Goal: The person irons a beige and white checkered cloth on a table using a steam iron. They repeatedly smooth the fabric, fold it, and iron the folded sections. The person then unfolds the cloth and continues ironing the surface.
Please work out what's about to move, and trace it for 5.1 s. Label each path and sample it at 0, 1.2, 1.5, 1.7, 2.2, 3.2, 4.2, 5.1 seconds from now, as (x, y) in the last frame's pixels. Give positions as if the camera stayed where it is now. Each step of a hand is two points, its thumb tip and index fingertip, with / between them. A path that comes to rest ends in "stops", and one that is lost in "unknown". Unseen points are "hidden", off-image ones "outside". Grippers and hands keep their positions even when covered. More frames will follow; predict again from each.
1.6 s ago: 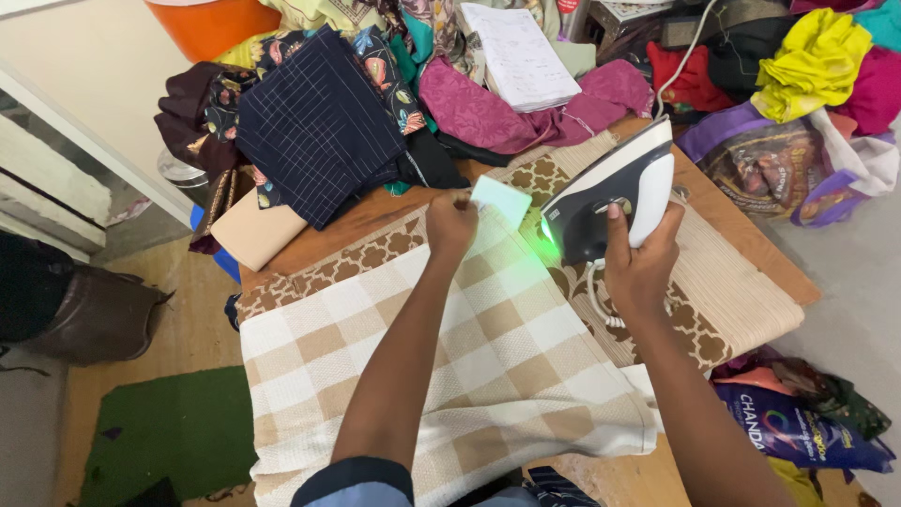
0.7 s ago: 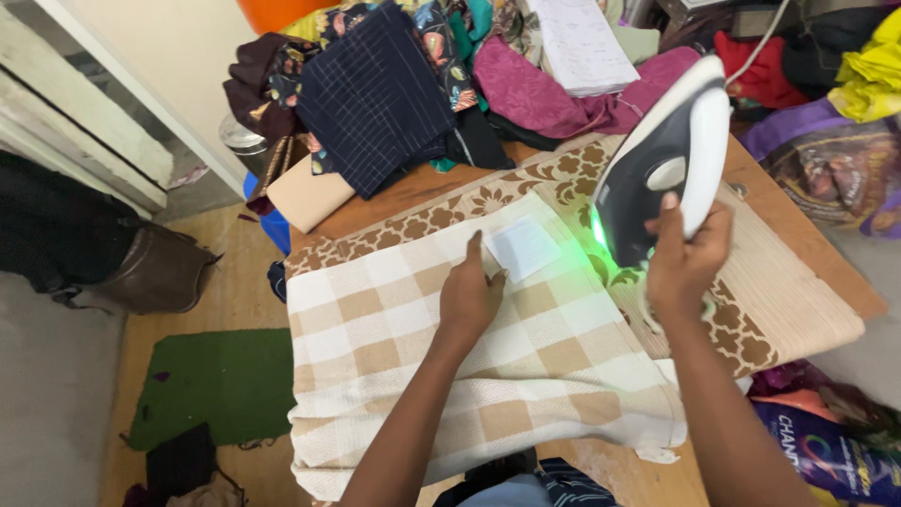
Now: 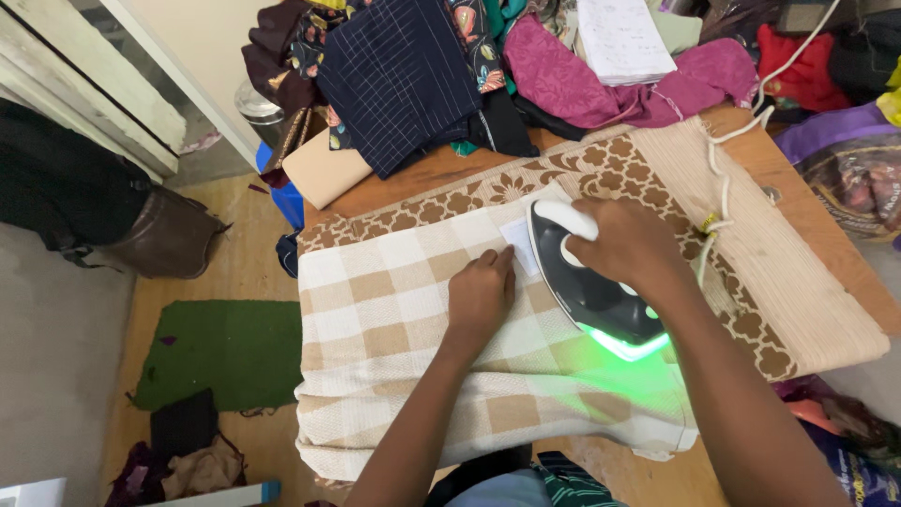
black and white iron: (591, 279) (547, 251) (534, 269) (534, 268) (525, 238) (567, 306) (558, 233) (556, 256)
left hand: (510, 270)/(511, 248) (484, 263)/(480, 246) (473, 257)/(461, 234) (473, 262)/(461, 235) (473, 258)/(463, 235) (486, 266)/(482, 232) (506, 264)/(491, 231) (486, 229)/(478, 227)
right hand: (570, 247)/(573, 213) (522, 224)/(533, 201) (512, 238)/(518, 211) (511, 238)/(519, 212) (507, 207)/(513, 179) (551, 272)/(568, 246) (546, 201)/(549, 172) (538, 221)/(560, 207)

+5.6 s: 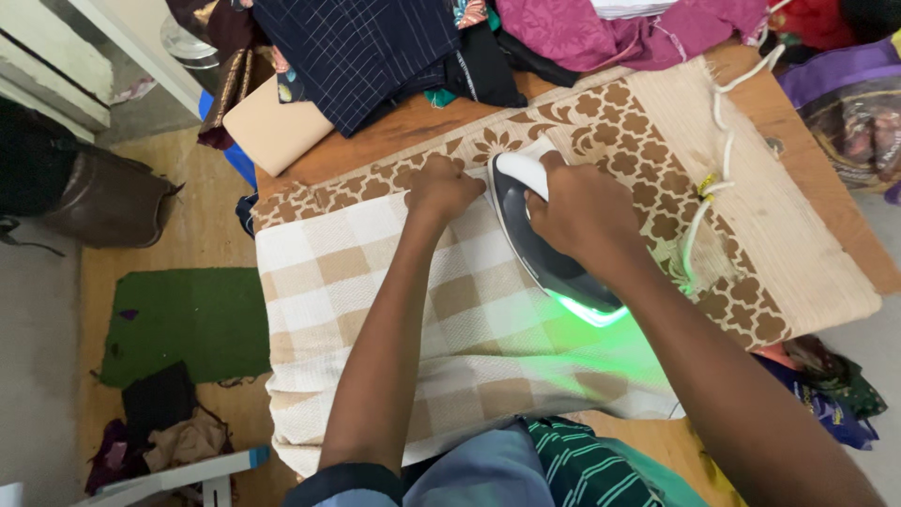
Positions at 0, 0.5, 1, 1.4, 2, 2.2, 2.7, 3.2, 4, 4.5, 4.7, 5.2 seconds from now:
black and white iron: (552, 237) (533, 195) (546, 214) (586, 248) (586, 208) (580, 183) (613, 182) (573, 235) (526, 211) (540, 268) (531, 253) (521, 183)
small white paper label: (513, 211) (513, 211) (513, 211) (513, 211) (513, 211) (513, 211) (477, 140) (505, 236) (456, 239) stops
left hand: (483, 187)/(467, 187) (477, 190)/(463, 180) (478, 192)/(470, 192) (482, 188)/(471, 192) (487, 191)/(474, 191) (487, 192)/(467, 188) (495, 186)/(495, 185) (496, 257)/(497, 251) (437, 225)/(430, 220) (434, 223)/(429, 218) (435, 223)/(429, 219) (445, 227)/(437, 225)
right hand: (530, 195)/(550, 174) (515, 160)/(535, 142) (529, 178)/(551, 161) (569, 209)/(594, 185) (571, 174)/(589, 155) (563, 147)/(581, 120) (607, 145)/(615, 99) (555, 208)/(556, 173) (501, 178)/(512, 149) (519, 243)/(528, 208) (511, 226)/(526, 193) (503, 148)/(524, 124)

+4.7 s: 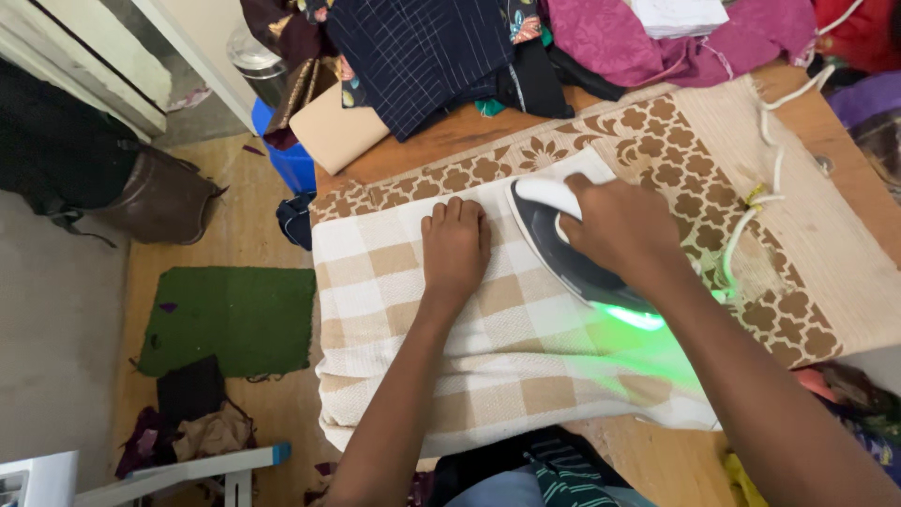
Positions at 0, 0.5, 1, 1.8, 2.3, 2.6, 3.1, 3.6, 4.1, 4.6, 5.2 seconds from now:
black and white iron: (580, 249) (569, 184) (575, 209) (573, 256) (578, 257) (599, 262) (598, 242) (592, 233) (601, 230) (600, 221) (608, 243)
left hand: (485, 219)/(480, 215) (495, 223)/(487, 221) (486, 216)/(480, 216) (474, 214)/(464, 187) (476, 216)/(470, 187) (476, 219)/(468, 188) (476, 220)/(468, 203) (489, 211)/(485, 204) (506, 229)/(505, 220) (508, 231)/(507, 222) (522, 226)/(517, 218)
right hand: (562, 223)/(577, 192) (555, 150)/(575, 129) (551, 178)/(560, 141) (547, 205)/(565, 190) (549, 207)/(569, 190) (579, 196)/(608, 203) (574, 190)/(608, 187) (557, 189)/(581, 167) (569, 185)/(584, 169) (572, 175)/(607, 173) (588, 195)/(621, 191)

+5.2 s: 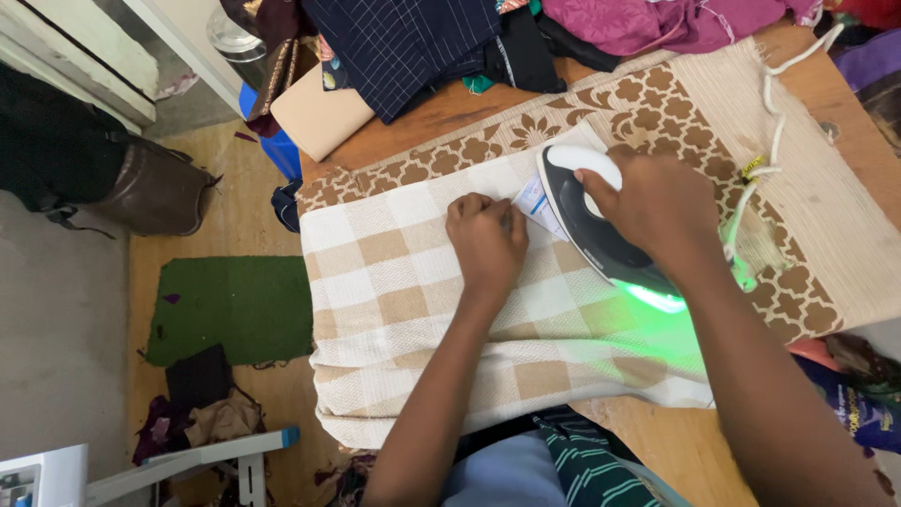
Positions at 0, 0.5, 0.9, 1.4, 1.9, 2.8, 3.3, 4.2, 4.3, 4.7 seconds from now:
black and white iron: (602, 225) (624, 225) (635, 227) (658, 207) (645, 203) (591, 229) (600, 175) (563, 237) (557, 222) (558, 188)
small white paper label: (538, 206) (556, 208) (526, 196) (641, 319) (808, 402) hidden hidden hidden hidden hidden
left hand: (514, 211)/(509, 203) (516, 213)/(513, 210) (480, 202)/(488, 206) (606, 280)/(617, 277) (535, 214)/(532, 211) (474, 217)/(452, 186) (423, 230)/(401, 198) (421, 221)/(399, 201) (434, 219)/(399, 199) (449, 215)/(404, 192)
right hand: (581, 176)/(616, 171) (595, 172)/(623, 167) (603, 177)/(628, 173) (625, 187)/(621, 163) (612, 183)/(611, 162) (558, 203)/(564, 172) (574, 168)/(581, 131) (543, 241)/(543, 194) (536, 221)/(544, 183) (540, 186)/(550, 148)

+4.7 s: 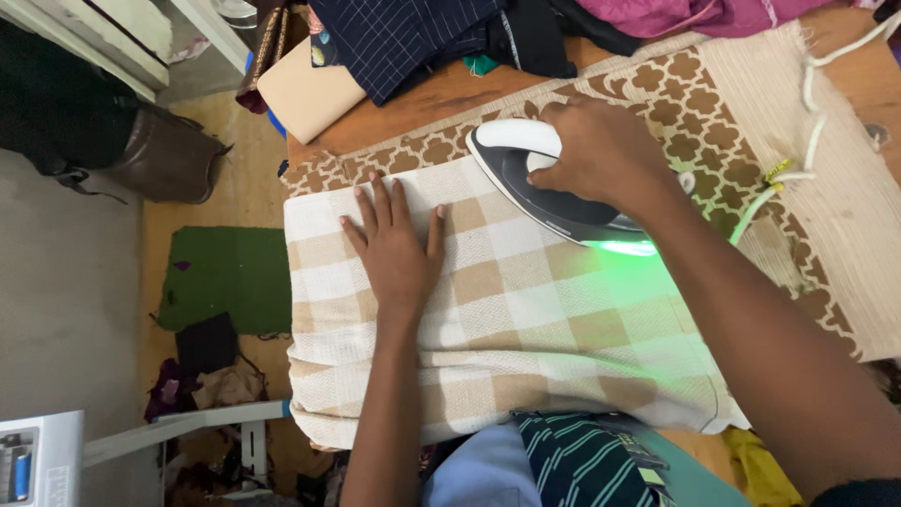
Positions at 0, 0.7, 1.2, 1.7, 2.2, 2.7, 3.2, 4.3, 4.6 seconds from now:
black and white iron: (558, 186) (591, 272) (565, 232) (558, 187) (575, 233) (569, 213) (565, 193) (560, 185) (573, 210)
left hand: (440, 209)/(394, 182) (447, 204)/(403, 178) (441, 214)/(426, 173) (452, 209)/(436, 171) stops
right hand: (537, 182)/(551, 140) (568, 265)/(588, 214) (539, 231)/(553, 185) (532, 180)/(547, 141) (555, 228)/(573, 176) (531, 200)/(568, 163) (530, 182)/(570, 155) (526, 176)/(561, 143) (538, 198)/(576, 166)

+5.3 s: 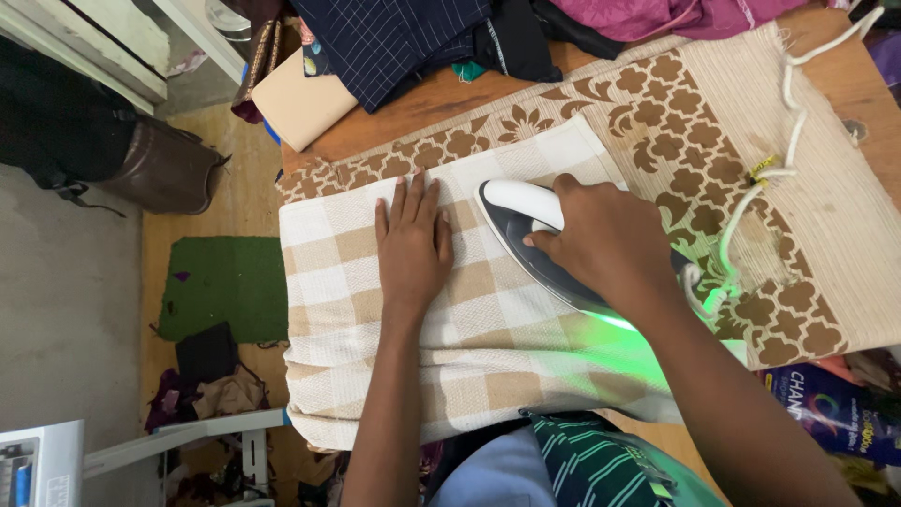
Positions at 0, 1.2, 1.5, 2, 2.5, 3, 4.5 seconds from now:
black and white iron: (563, 251) (586, 240) (679, 229) (758, 203) (797, 79) (841, 106) (820, 136)
beige and white checkered cloth: (479, 293) (479, 293) (479, 293) (479, 293) (479, 293) (479, 293) (484, 219)
left hand: (441, 214)/(434, 181) (467, 217)/(431, 178) (585, 220)/(546, 167) (660, 190)/(639, 135) (673, 192)/(679, 172) (694, 202)/(689, 162) (322, 112)/(309, 121)
right hand: (531, 243)/(562, 206) (555, 228)/(593, 200) (645, 203)/(690, 183) (730, 187)/(785, 165) (788, 91)/(823, 105) (796, 146)/(838, 131) (602, 50)/(606, 49)

